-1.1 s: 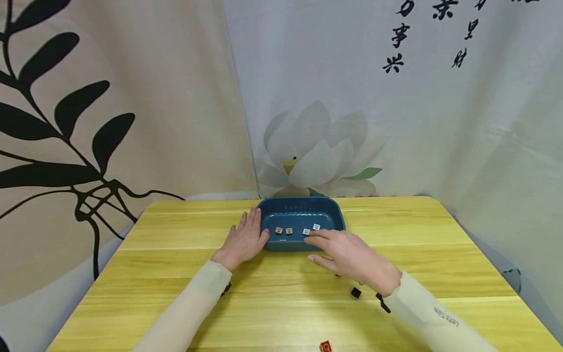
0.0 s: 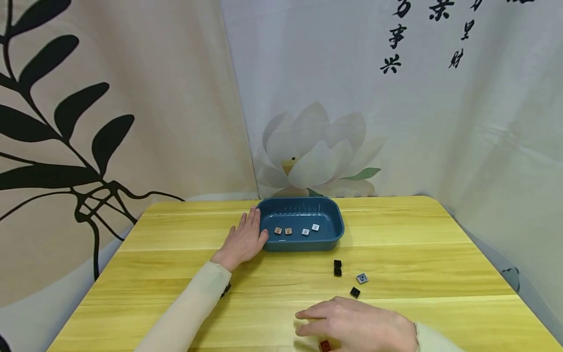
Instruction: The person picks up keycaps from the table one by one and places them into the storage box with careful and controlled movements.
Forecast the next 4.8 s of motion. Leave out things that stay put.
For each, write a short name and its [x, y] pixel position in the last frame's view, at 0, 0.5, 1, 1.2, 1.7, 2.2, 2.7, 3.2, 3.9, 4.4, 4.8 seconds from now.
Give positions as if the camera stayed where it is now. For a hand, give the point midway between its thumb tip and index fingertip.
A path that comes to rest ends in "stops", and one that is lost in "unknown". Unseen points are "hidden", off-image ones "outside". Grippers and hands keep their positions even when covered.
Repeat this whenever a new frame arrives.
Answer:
red keycap: [325, 346] [324, 349] [323, 339] [323, 320] [323, 272] [328, 241] [331, 220] [327, 216] [322, 219] [321, 224] [320, 228]
right hand: [301, 346] outside [312, 345] [311, 326] [315, 275] [317, 243] [319, 223] [316, 218] [311, 222] [309, 226] [309, 227]

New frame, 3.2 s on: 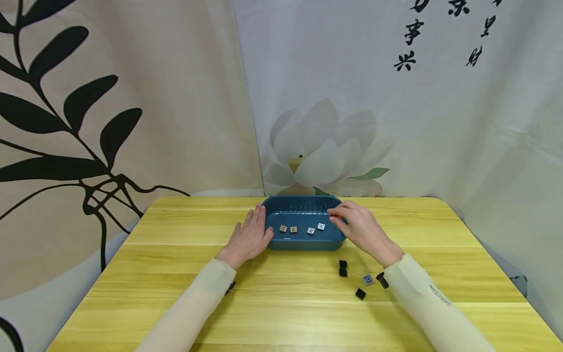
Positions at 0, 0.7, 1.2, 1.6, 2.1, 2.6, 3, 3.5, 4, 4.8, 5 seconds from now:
red keycap: [334, 216] [329, 219] [327, 224] [326, 228] [325, 234] stops
right hand: [323, 218] [318, 221] [315, 225] [315, 227] [318, 220] [330, 221] [341, 234] [349, 256] [358, 279] [364, 289] [365, 290]

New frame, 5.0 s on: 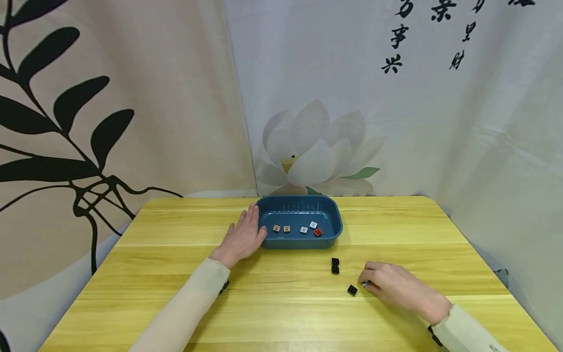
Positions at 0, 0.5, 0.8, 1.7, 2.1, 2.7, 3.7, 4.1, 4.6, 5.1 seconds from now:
gray keycap: [365, 284] [356, 267] [346, 256] [320, 221] [315, 217] [306, 217] [303, 224] stops
right hand: [356, 286] [347, 270] [335, 258] [313, 225] [307, 220] [298, 218] [304, 217] [309, 227] [316, 244] [325, 255]

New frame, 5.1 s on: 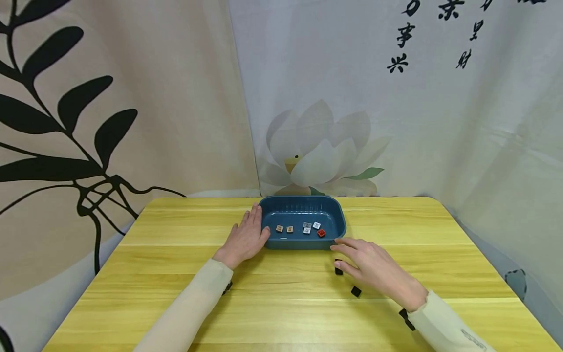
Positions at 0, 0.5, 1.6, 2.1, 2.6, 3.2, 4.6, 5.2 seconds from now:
black keycap: [355, 291] [355, 291] [356, 292] [356, 291] [357, 291] [355, 283] [341, 232] [334, 216]
right hand: [328, 256] [336, 274] [345, 292] [347, 294] [348, 293] [346, 285] [333, 235] [323, 219]

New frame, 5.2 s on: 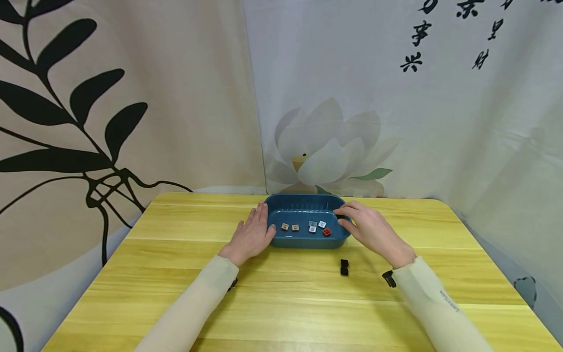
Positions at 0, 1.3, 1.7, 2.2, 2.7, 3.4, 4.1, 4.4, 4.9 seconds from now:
black keycap: [341, 216] [307, 215] [305, 218] [302, 222] stops
right hand: [330, 219] [298, 218] [295, 221] [294, 223] [302, 214] [320, 231] [332, 249] [334, 260] [334, 273]

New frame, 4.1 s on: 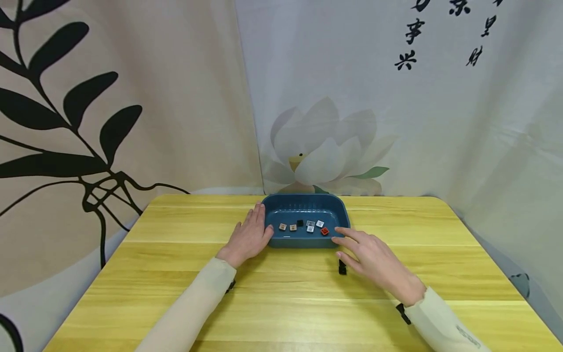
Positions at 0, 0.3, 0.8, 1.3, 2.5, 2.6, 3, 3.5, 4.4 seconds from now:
black keycap: [342, 271] [342, 271] [342, 271] hidden [344, 274] [344, 272] [339, 261] [335, 251] [320, 227]
right hand: [329, 248] [331, 259] [332, 272] [331, 276] [335, 278] [335, 275] [330, 264] [326, 255] [310, 231]

